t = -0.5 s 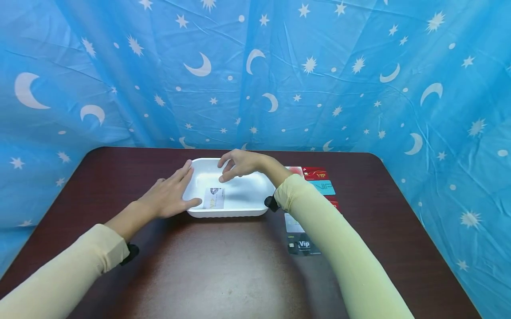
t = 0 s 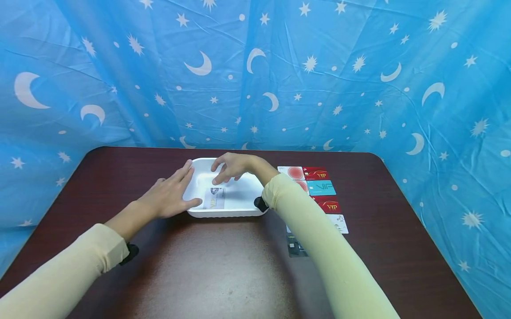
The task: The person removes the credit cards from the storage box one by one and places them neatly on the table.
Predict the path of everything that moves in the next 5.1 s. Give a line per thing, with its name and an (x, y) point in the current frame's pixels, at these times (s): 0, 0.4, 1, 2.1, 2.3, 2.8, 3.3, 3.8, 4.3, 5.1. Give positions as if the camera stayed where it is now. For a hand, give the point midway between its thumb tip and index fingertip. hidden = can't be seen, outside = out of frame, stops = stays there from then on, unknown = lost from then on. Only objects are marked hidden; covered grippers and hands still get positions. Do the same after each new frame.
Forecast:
white VIP card with gold lettering: (215, 198) (215, 198) (215, 200) (219, 197) (221, 196) (229, 198) (247, 199) (260, 196) (286, 195) (328, 224)
right hand: (206, 178) (204, 184) (205, 189) (215, 188) (220, 187) (229, 191) (248, 194) (264, 191) (292, 190) (332, 220)

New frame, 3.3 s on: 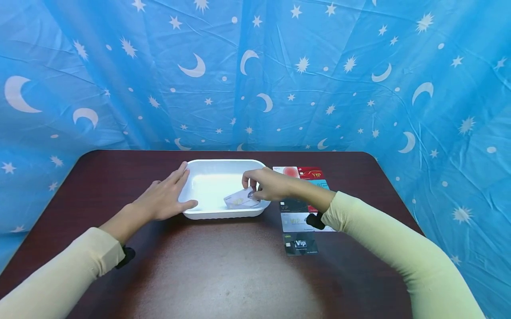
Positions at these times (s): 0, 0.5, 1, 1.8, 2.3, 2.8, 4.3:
white VIP card with gold lettering: (242, 199) (254, 196) (281, 194) (322, 222) (334, 234) (336, 239) (331, 242)
right hand: (243, 194) (258, 191) (287, 189) (326, 218) (339, 229) (339, 235) (335, 233)

